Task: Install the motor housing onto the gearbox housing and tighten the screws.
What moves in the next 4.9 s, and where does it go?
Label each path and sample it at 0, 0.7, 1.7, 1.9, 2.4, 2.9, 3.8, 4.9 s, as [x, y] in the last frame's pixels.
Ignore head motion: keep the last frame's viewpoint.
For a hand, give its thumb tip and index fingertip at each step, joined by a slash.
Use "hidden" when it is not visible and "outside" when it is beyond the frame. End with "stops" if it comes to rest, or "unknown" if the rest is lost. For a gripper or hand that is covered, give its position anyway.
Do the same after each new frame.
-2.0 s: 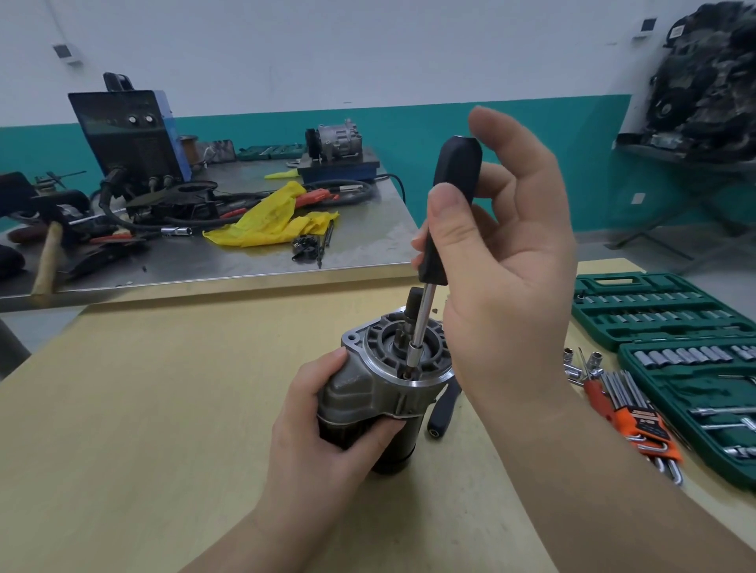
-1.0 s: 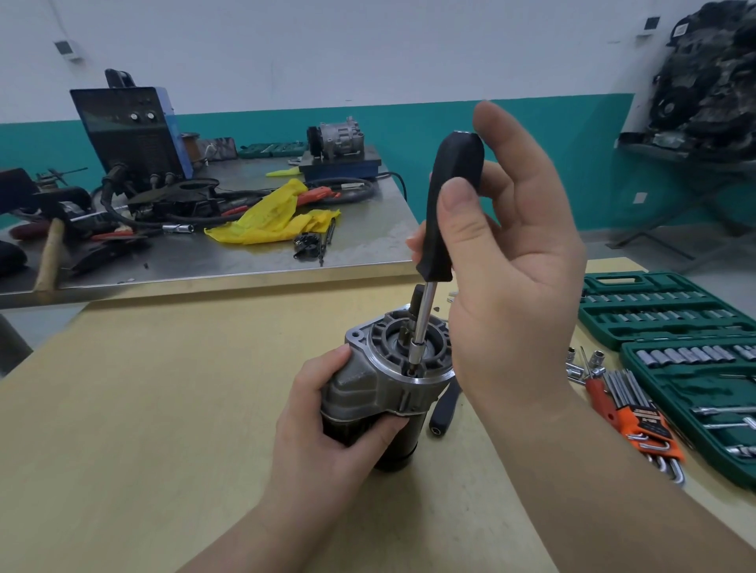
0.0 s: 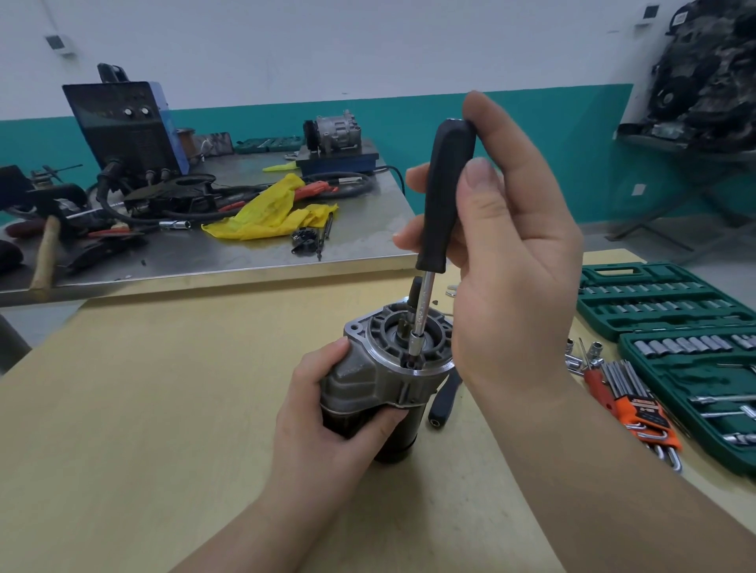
black-handled socket screwdriver: [437, 232] [434, 233] [430, 233] [435, 233] [437, 232] [483, 206] [486, 425] [509, 442]
left hand: [405, 411]/[344, 337] [403, 410]/[340, 337] [403, 414]/[345, 342] [403, 414]/[346, 341] [402, 415]/[347, 343] [393, 416]/[340, 347] [392, 409]/[331, 312] [354, 364]/[333, 329]
right hand: [468, 176]/[464, 121] [439, 176]/[469, 110] [443, 185]/[453, 124] [430, 182]/[461, 112] [423, 183]/[466, 114] [510, 152]/[547, 95] [475, 399]/[443, 350] [376, 409]/[387, 368]

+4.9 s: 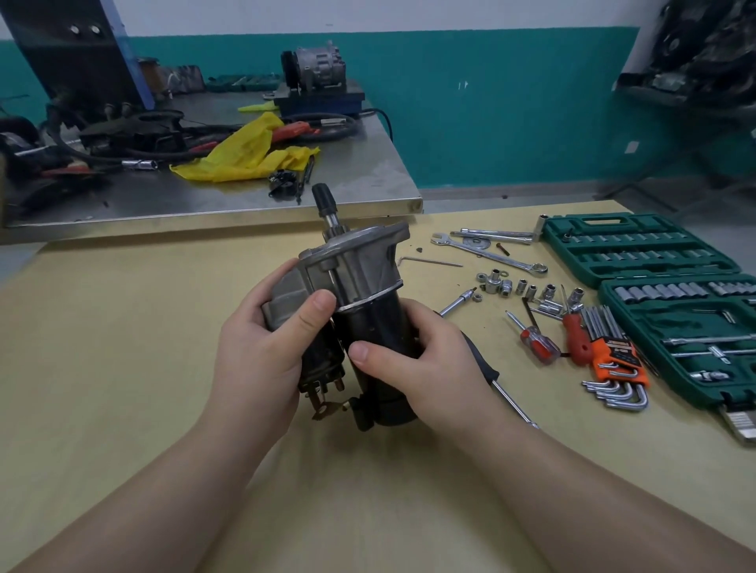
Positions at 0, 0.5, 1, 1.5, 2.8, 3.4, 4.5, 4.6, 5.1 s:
starter motor with silver gearbox housing: [354, 307] [352, 306] [358, 310] [359, 312] [373, 320] [363, 312] [361, 321] stops
black-handled socket screwdriver: [488, 375] [488, 375] [488, 375] [488, 375] [488, 375] [488, 375] [491, 229] [512, 153] [439, 94]
left hand: [328, 298]/[308, 266] [324, 292]/[309, 269] [340, 294]/[307, 261] [340, 301]/[303, 254] [356, 341]/[356, 314] [354, 350]/[307, 248] [364, 364]/[324, 273] [364, 365]/[323, 272] [372, 361]/[318, 268]
right hand: [352, 342]/[365, 305] [348, 348]/[371, 306] [358, 344]/[369, 311] [357, 350]/[370, 311] [361, 378]/[369, 313] [356, 378]/[354, 318] [486, 198]/[487, 154] [518, 112]/[527, 63] [445, 77]/outside

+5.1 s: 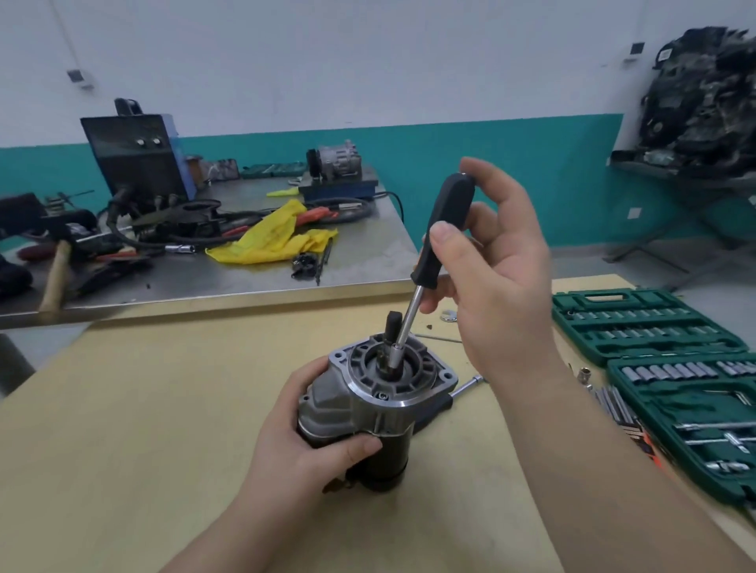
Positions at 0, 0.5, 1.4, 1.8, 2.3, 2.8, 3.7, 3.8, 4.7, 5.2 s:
black-handled socket screwdriver: [429, 266] [431, 275] [420, 283] [424, 284] [426, 287] [424, 283] stops
left hand: [385, 453]/[336, 359] [380, 457]/[341, 363] [382, 454]/[338, 362] [381, 458]/[341, 366] [384, 448]/[342, 362] [386, 456]/[349, 367] stops
right hand: [439, 224]/[459, 167] [440, 224]/[456, 169] [415, 238]/[435, 178] [385, 251]/[429, 178] [383, 237]/[428, 170] [412, 225]/[430, 173] [411, 228]/[421, 176] [405, 227]/[417, 177] [411, 224]/[419, 176] [415, 221]/[419, 179]

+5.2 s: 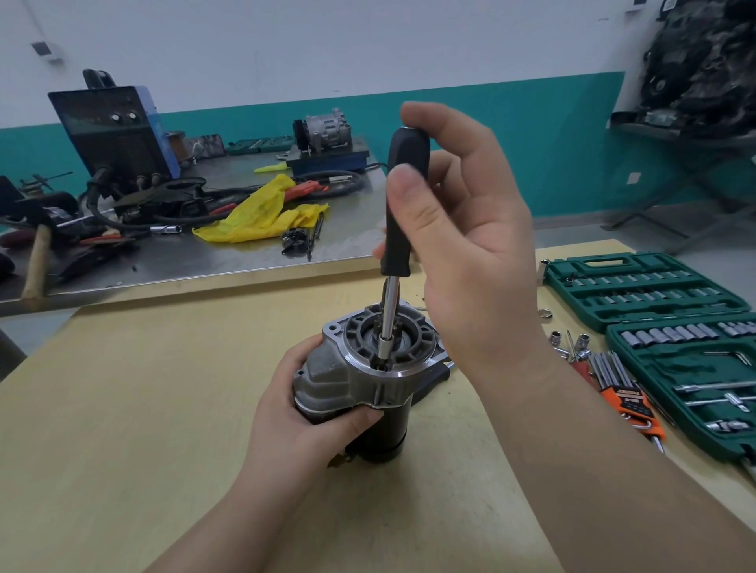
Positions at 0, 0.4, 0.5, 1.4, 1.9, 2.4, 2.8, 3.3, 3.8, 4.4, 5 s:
right hand: [398, 175]/[401, 127] [383, 185]/[399, 126] [404, 178]/[397, 132] [408, 176]/[405, 127] [423, 172]/[407, 130] [441, 167]/[409, 128] [409, 176]/[407, 131] [395, 179]/[409, 129] [415, 179]/[416, 129] [439, 179]/[419, 130] [413, 170]/[413, 125]

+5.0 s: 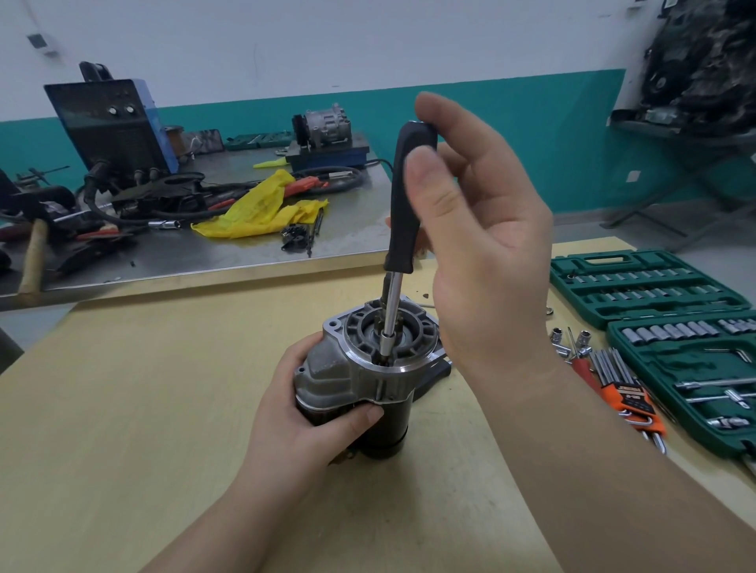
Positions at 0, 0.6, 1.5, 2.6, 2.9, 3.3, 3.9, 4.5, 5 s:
left hand: [381, 424]/[340, 341] [380, 423]/[342, 342] [381, 421]/[338, 339] [379, 422]/[340, 341] [378, 420]/[339, 340] [379, 421]/[341, 341] [379, 421]/[338, 340] [378, 422]/[336, 340] [377, 427]/[322, 328]
right hand: [420, 162]/[420, 116] [390, 173]/[417, 113] [431, 166]/[410, 122] [423, 167]/[412, 121] [394, 177]/[416, 113] [428, 168]/[409, 126] [419, 171]/[393, 123] [376, 180]/[395, 117] [404, 162]/[399, 126]

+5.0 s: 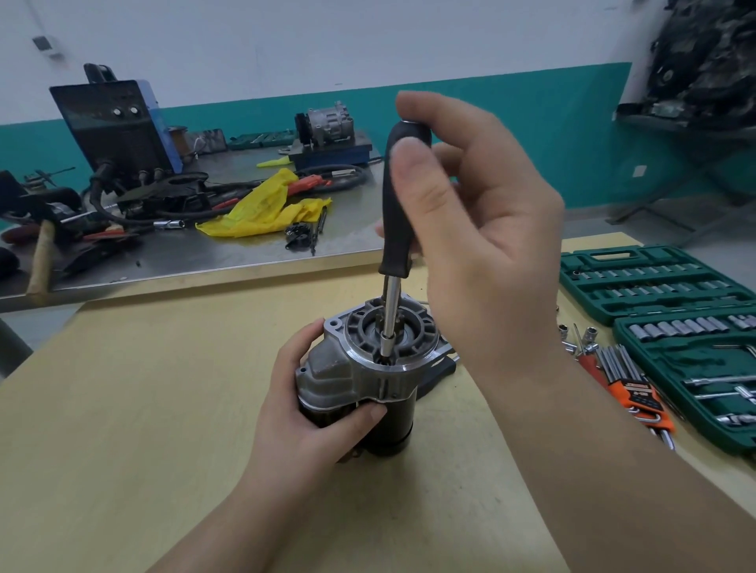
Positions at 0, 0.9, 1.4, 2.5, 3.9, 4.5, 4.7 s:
starter motor with silver gearbox housing: [373, 376] [371, 376] [377, 375] [377, 375] [366, 379] [352, 392] [356, 394]
black-handled socket screwdriver: [397, 236] [388, 238] [397, 238] [387, 240] [476, 239] [431, 336] [434, 341]
left hand: [382, 425]/[327, 326] [378, 425]/[327, 327] [389, 409]/[334, 327] [386, 407]/[334, 324] [354, 413]/[325, 325] [322, 413]/[313, 325] [324, 395]/[311, 314]
right hand: [408, 158]/[403, 122] [369, 178]/[391, 116] [358, 168]/[398, 189] [384, 194]/[366, 177] [429, 143]/[405, 172] [357, 332]/[351, 341] [368, 341]/[358, 347]

